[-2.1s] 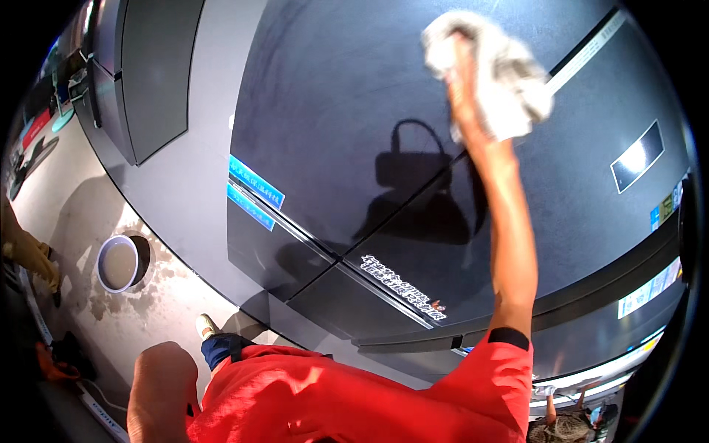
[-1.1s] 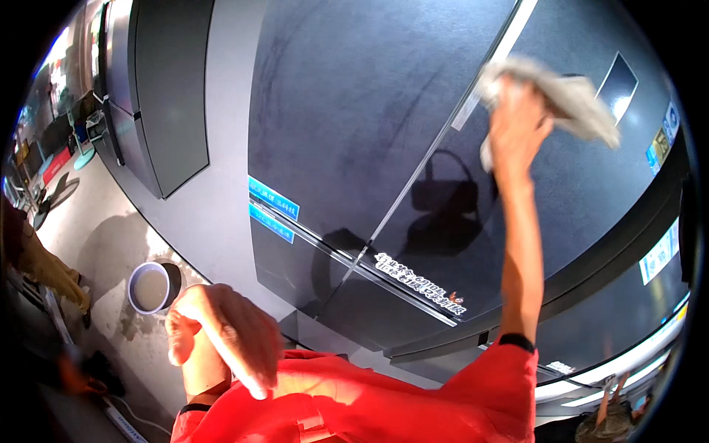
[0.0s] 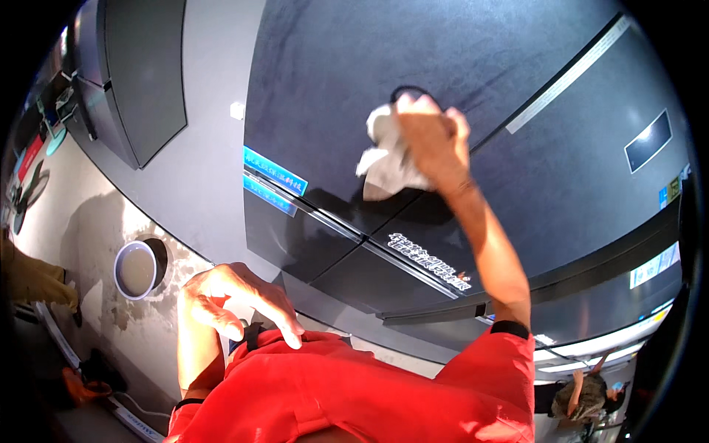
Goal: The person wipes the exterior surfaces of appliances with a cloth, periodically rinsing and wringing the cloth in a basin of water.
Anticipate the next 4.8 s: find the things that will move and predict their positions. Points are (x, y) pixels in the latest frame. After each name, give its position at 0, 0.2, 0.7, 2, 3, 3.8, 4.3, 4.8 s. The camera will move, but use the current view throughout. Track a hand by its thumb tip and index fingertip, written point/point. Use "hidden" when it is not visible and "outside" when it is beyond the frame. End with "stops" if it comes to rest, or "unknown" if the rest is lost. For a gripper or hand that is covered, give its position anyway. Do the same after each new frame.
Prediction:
white cleaning cloth: (393, 150) (500, 35) (345, 219) (160, 272) (136, 268) stops
left hand: (195, 350)/(269, 372) (168, 331)/(242, 361) (236, 304)/(270, 311) (204, 396)/(194, 398) (130, 310)/(127, 312) (130, 273)/(136, 267) (137, 268)/(138, 264) (129, 268)/(133, 265)
right hand: (426, 131)/(420, 110) (547, 45)/(554, 18) (355, 202)/(345, 188) (156, 259)/(154, 264) (150, 276)/(147, 261) (138, 269)/(136, 272) (130, 266)/(129, 265) (135, 258)/(137, 257)

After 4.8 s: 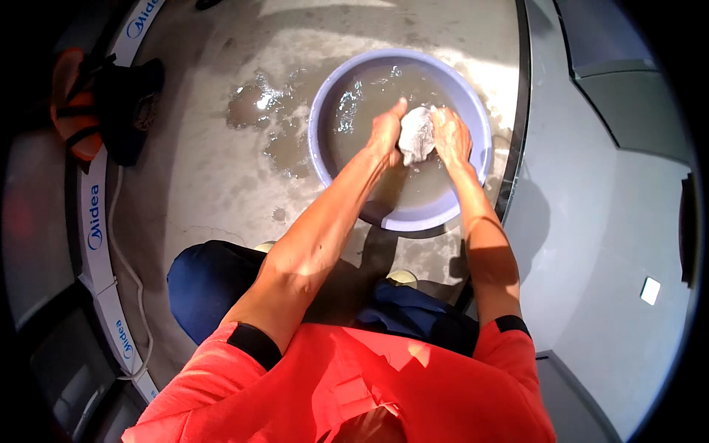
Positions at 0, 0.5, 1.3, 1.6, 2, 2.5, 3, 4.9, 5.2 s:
white cleaning cloth: (417, 134) (389, 124) (404, 133) (428, 137) (435, 133) (414, 143) (431, 116) (411, 145) (404, 130)
left hand: (404, 99)/(417, 111) (384, 100)/(398, 115) (416, 117)/(432, 129) (425, 119)/(433, 134) (403, 98)/(402, 115) (391, 124)/(375, 116) (389, 108)/(414, 117) (401, 112)/(418, 120) (364, 98)/(398, 109)
right hand: (438, 114)/(440, 117) (358, 145)/(360, 138) (411, 119)/(406, 102) (439, 93)/(426, 92) (464, 116)/(453, 120) (427, 144)/(423, 141) (469, 83)/(453, 87) (425, 117)/(422, 117) (425, 127)/(418, 127)

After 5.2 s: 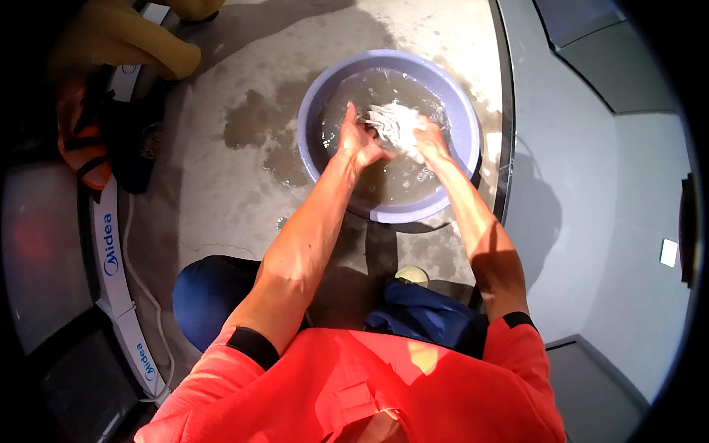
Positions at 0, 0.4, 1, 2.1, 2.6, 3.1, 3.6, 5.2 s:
white cleaning cloth: (394, 127) (331, 125) (401, 130) (409, 121) (359, 121) (370, 119) (394, 122) (425, 133)
left hand: (352, 102)/(387, 109) (370, 112)/(381, 110) (402, 113)/(420, 119) (378, 111)/(375, 117) (366, 101)/(379, 105) (392, 112)/(401, 116) (359, 101)/(381, 104) (400, 104)/(402, 127)
right hand: (415, 121)/(409, 123) (349, 128)/(355, 112) (393, 121)/(387, 100) (419, 134)/(421, 110) (334, 147)/(335, 136) (350, 137)/(342, 128) (419, 126)/(421, 121) (424, 98)/(415, 95)

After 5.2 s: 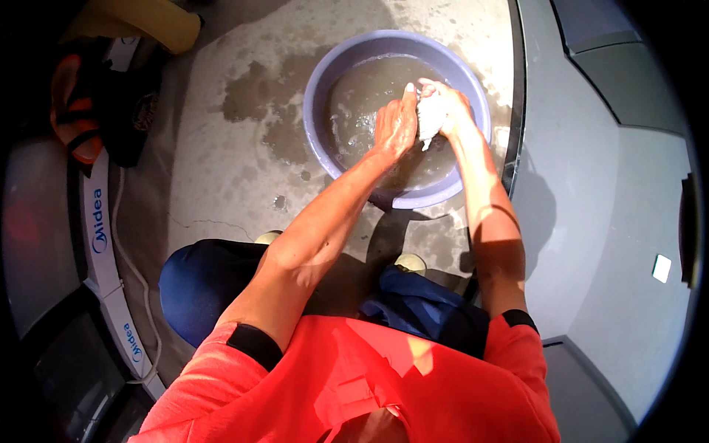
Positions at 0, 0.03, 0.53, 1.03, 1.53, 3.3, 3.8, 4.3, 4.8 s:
white cleaning cloth: (430, 117) (430, 114) (401, 115) (417, 98) (404, 92) (398, 90) (410, 102) (410, 108) (419, 135)
left hand: (408, 86)/(407, 110) (412, 84)/(406, 108) (377, 109)/(370, 98) (371, 74)/(405, 82) (407, 85)/(418, 87) (400, 89)/(409, 88) (405, 79)/(418, 89) (385, 109)/(390, 92) (396, 103)/(412, 119)
right hand: (431, 82)/(422, 79) (434, 84)/(425, 82) (420, 133)/(410, 111) (425, 66)/(411, 77) (402, 73)/(415, 61) (385, 89)/(384, 78) (435, 62)/(421, 58) (430, 130)/(433, 105) (415, 132)/(411, 117)

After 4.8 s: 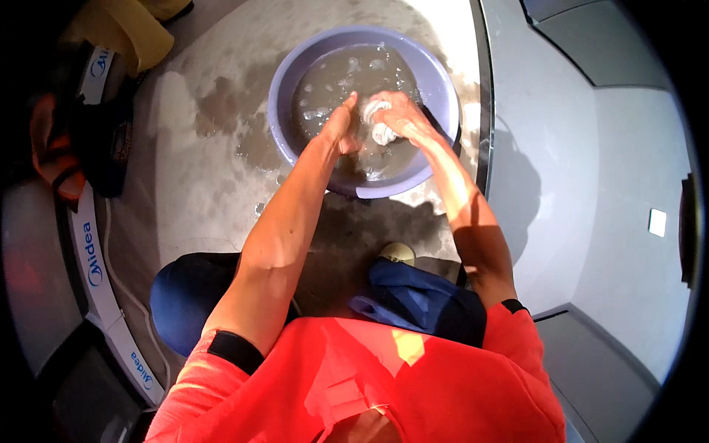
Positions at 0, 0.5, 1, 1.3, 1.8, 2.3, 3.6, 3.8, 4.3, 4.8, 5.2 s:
white cleaning cloth: (379, 121) (360, 116) (354, 112) (365, 96) (331, 107) (324, 101) (327, 97) (369, 107) (322, 108) (375, 112) (387, 107)
left hand: (350, 94)/(370, 107) (361, 89)/(375, 94) (368, 95)/(379, 98) (310, 72)/(330, 73) (327, 82)/(345, 85) (347, 95)/(353, 92) (344, 92)/(351, 89) (358, 88)/(370, 87) (326, 91)/(349, 95) (364, 91)/(378, 90) (383, 87)/(401, 92)
right hand: (373, 118)/(368, 104) (352, 85)/(352, 82) (356, 87)/(356, 86) (388, 96)/(393, 93) (300, 124)/(302, 117) (318, 112)/(311, 99) (319, 116)/(310, 100) (380, 82)/(379, 83) (322, 124)/(322, 119) (371, 82)/(371, 66) (377, 84)/(372, 70)

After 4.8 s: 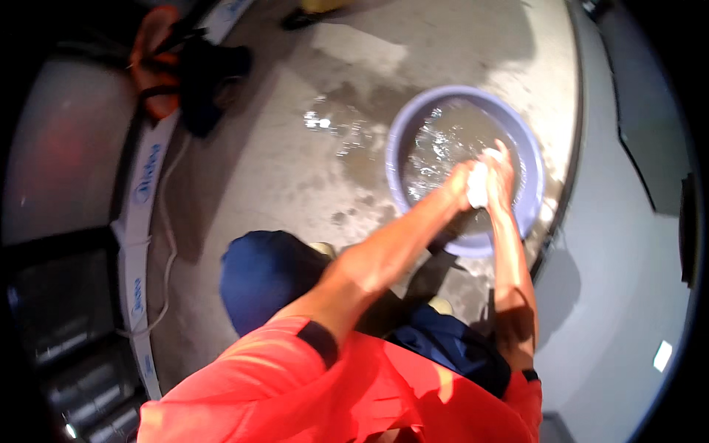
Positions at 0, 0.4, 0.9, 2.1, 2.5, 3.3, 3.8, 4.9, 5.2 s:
white cleaning cloth: (477, 184) (489, 184) (497, 167) (500, 180) (514, 192) (505, 177) (509, 188) (566, 157) (557, 144)
left hand: (475, 161)/(486, 165) (492, 165)/(504, 175) (486, 167)/(496, 174) (495, 168)/(506, 178) (501, 165)/(511, 183) (499, 163)/(512, 170) (495, 164)/(505, 183) (497, 142)/(517, 127) (518, 142)/(529, 146)
right hand: (486, 157)/(491, 142) (491, 162)/(491, 146) (501, 155)/(493, 145) (517, 147)/(508, 137) (531, 161)/(527, 152) (515, 146)/(511, 132) (529, 159)/(516, 153) (610, 178)/(599, 155) (572, 152)/(559, 131)

